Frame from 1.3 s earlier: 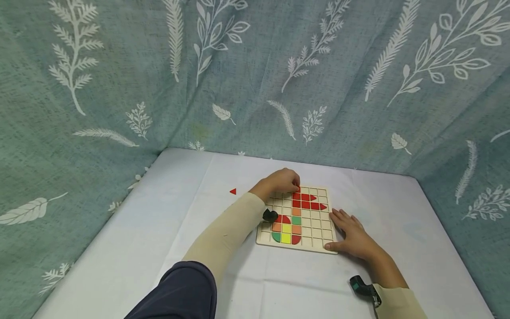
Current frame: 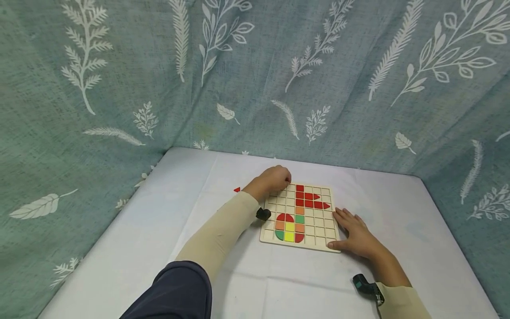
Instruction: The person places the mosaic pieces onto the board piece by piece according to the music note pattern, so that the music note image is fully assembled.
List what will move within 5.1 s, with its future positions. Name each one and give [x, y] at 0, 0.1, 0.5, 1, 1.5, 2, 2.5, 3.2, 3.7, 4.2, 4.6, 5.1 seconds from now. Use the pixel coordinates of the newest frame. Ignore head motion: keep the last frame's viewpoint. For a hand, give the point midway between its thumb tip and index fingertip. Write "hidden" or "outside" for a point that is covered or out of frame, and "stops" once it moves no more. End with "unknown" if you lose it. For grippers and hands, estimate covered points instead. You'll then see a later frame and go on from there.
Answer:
small red triangle mosaic piece: [237, 190] [237, 190] [237, 189] [237, 189] [236, 189] [240, 189] [254, 187] [283, 185] [296, 185] [306, 186] stops
left hand: [278, 183] [274, 183] [254, 183] [235, 187] [229, 192] [232, 192] [246, 189] [274, 188] [289, 188] [297, 188] stops

